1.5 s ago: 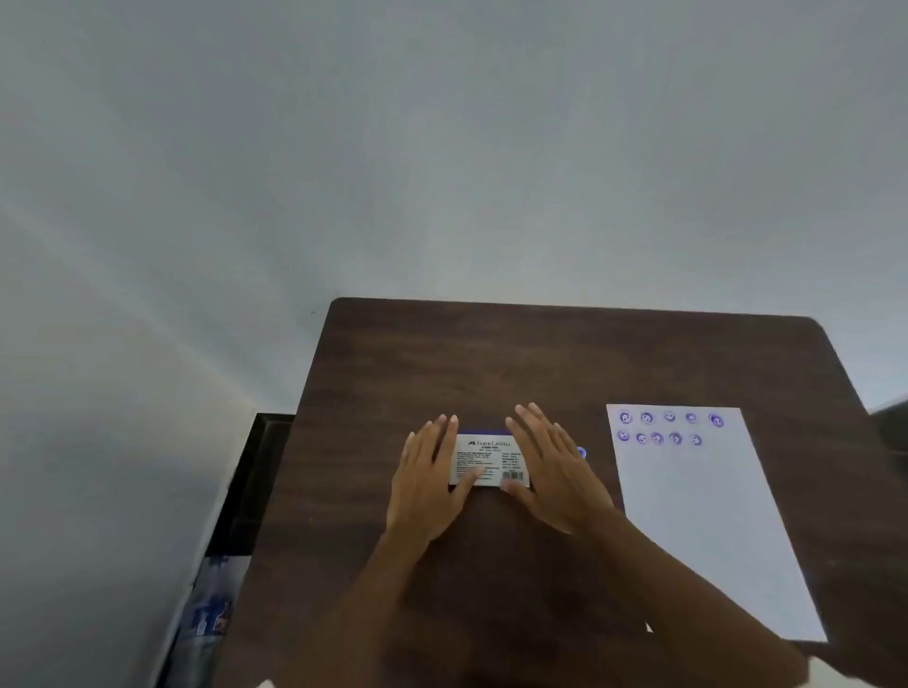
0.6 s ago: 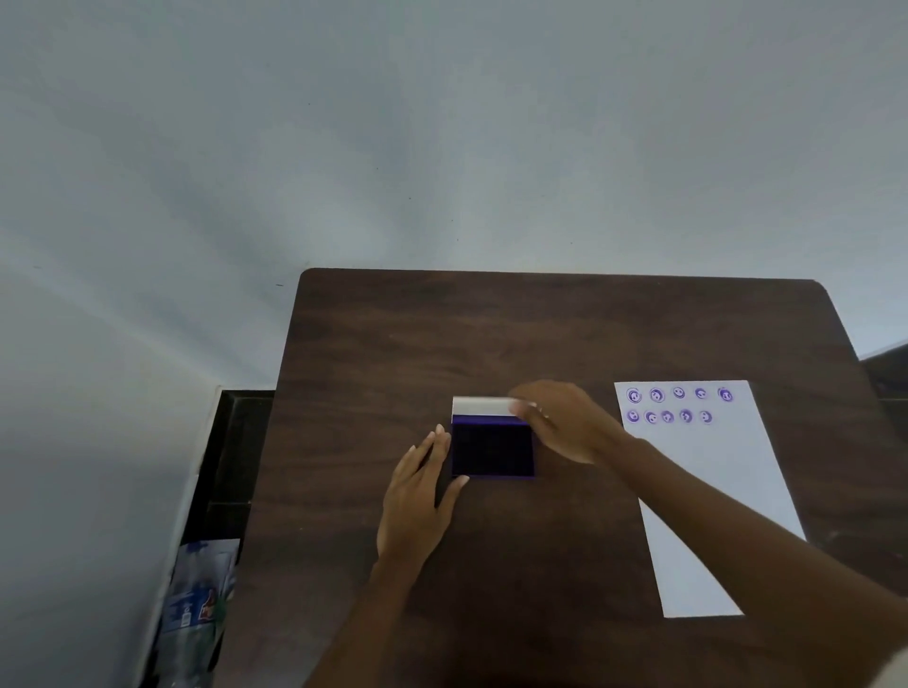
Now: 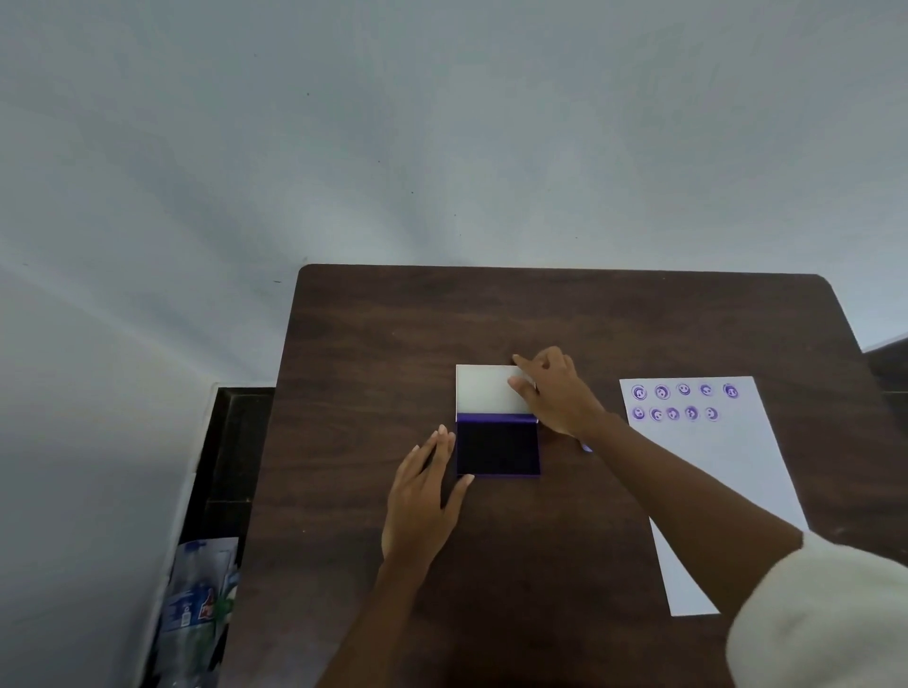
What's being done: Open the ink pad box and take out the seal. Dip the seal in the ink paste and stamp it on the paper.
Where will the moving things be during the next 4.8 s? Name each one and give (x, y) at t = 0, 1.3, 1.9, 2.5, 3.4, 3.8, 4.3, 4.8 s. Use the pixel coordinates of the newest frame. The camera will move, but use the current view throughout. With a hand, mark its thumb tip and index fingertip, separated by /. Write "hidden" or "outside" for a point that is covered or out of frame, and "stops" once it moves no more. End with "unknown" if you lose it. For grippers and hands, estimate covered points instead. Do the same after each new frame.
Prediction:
small blue seal stamp: (586, 448) (619, 436) (648, 448) (628, 446) (496, 450) (496, 451) (523, 439) (521, 461)
round blue seal cap: hidden (596, 448) (597, 426) stops
left hand: (467, 475)/(445, 433) (605, 453)/(593, 440) (604, 429)/(575, 401) (520, 453)/(479, 405) (507, 468)/(444, 420) (512, 468)/(443, 420) (512, 469)/(441, 417) (510, 468)/(437, 417)
right hand: (513, 378)/(518, 356) (625, 434)/(618, 430) (649, 449)/(651, 438) (629, 444)/(623, 434) (495, 475)/(490, 449) (508, 464)/(492, 449) (521, 441)/(519, 431) (525, 482)/(515, 455)

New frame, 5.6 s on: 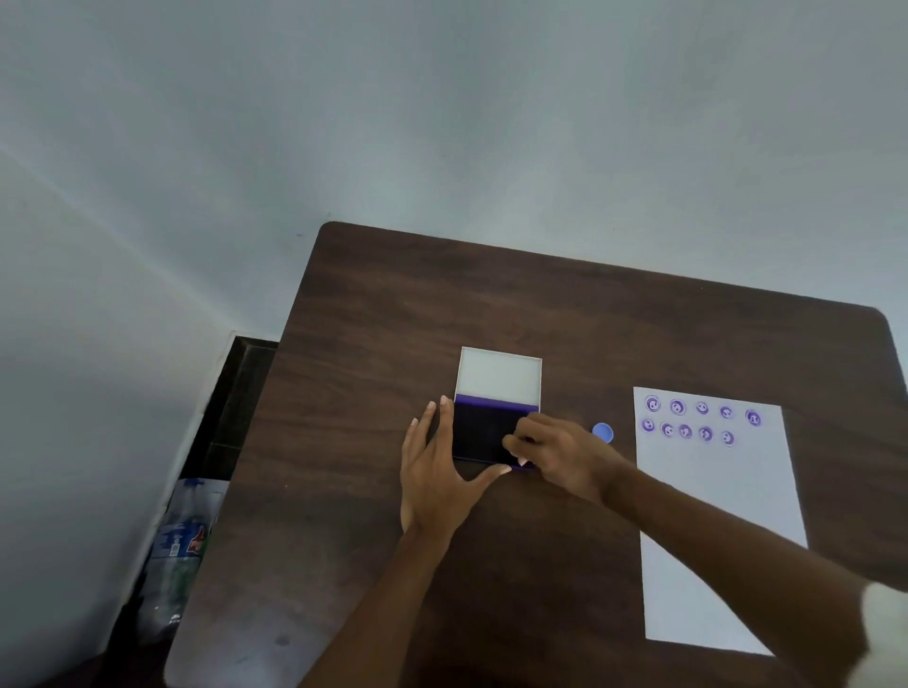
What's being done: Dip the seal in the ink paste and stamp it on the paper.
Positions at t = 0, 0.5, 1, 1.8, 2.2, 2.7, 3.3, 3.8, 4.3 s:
small blue seal stamp: (521, 454) (584, 453) (699, 492) (770, 440) (758, 439) (746, 438) (749, 437) (875, 452) (690, 465)
left hand: (502, 455)/(439, 396) (507, 466)/(442, 396) (615, 535)/(618, 499) (654, 550)/(635, 492) (653, 551)/(634, 493) (654, 552)/(633, 495) (655, 549)/(634, 496) (656, 551)/(633, 495) (550, 511)/(527, 460)
right hand: (528, 469)/(503, 442) (592, 454)/(578, 446) (716, 503)/(690, 476) (761, 439)/(768, 435) (748, 439)/(756, 433) (743, 446)/(756, 446) (750, 448)/(753, 446) (885, 453)/(871, 447) (697, 460)/(685, 459)

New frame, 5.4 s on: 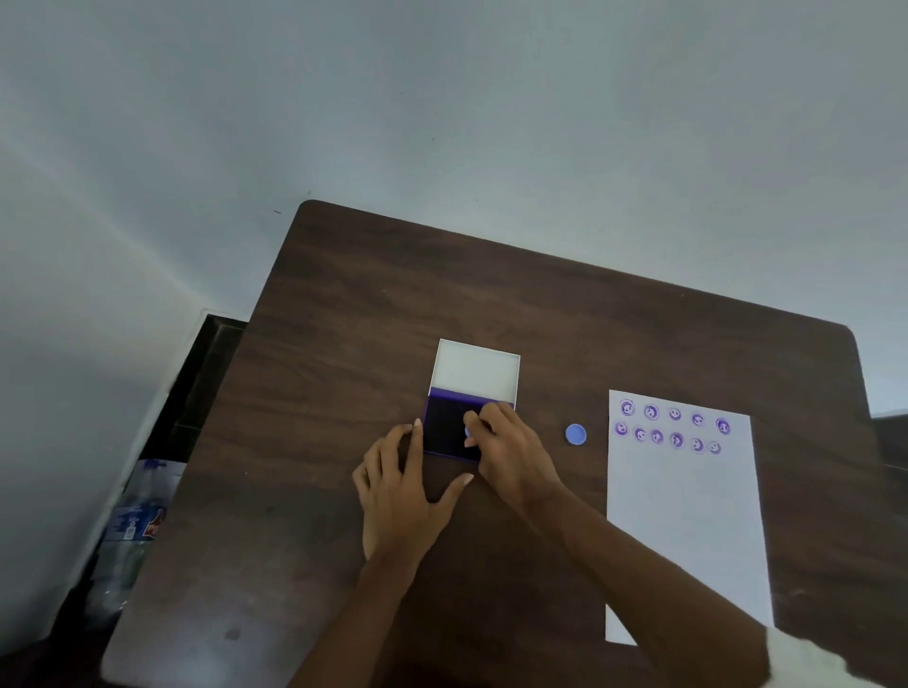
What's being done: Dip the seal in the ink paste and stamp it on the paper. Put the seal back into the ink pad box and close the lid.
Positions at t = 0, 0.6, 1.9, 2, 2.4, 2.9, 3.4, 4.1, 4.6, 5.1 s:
small blue seal stamp: (470, 431) (724, 490) (740, 447) (736, 446) (723, 446) (721, 447) (714, 447) (850, 455) (650, 459) (584, 433)
left hand: (464, 475)/(415, 429) (617, 559)/(610, 502) (624, 575)/(605, 505) (624, 575)/(605, 505) (625, 574)/(606, 505) (625, 575)/(605, 506) (625, 575)/(607, 508) (626, 573)/(606, 507) (597, 457)/(558, 402) (587, 450)/(551, 403)
right hand: (475, 459)/(467, 424) (719, 484)/(714, 480) (738, 444)/(726, 445) (739, 444)/(724, 444) (722, 452)/(723, 440) (717, 456)/(722, 441) (719, 455)/(721, 441) (844, 447)/(842, 443) (647, 454)/(647, 446) (583, 440)/(591, 431)

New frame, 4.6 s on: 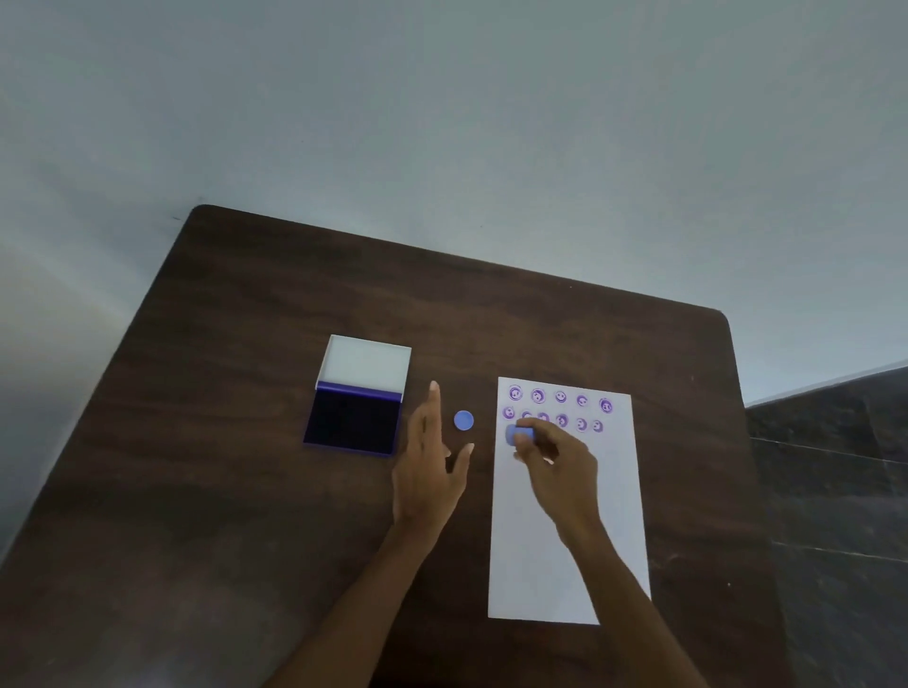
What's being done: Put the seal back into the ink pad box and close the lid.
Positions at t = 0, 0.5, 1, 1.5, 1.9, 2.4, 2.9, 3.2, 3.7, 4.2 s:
purple ink pad box with white hinged lid: (359, 394) (359, 394) (359, 394) (359, 394) (359, 394) (359, 394) (360, 395) (353, 404) (353, 421) (356, 420)
small blue seal stamp: (518, 436) (469, 417) (466, 420) stops
left hand: (476, 438)/(437, 387) (469, 433)/(436, 390) (469, 440)/(434, 395) (472, 439)/(434, 390) (437, 441)/(425, 390) (293, 365)/(298, 350) (306, 356)/(314, 347) (293, 364)/(310, 353) (299, 426)/(312, 407) (310, 446)/(317, 409)
right hand: (517, 431)/(520, 425) (468, 424)/(479, 417) (458, 438)/(473, 421) (456, 420)/(465, 421) (464, 433)/(471, 402) (409, 387)/(412, 369) (408, 384)/(423, 358) (410, 392)/(405, 367) (398, 465)/(399, 431) (386, 463)/(382, 427)

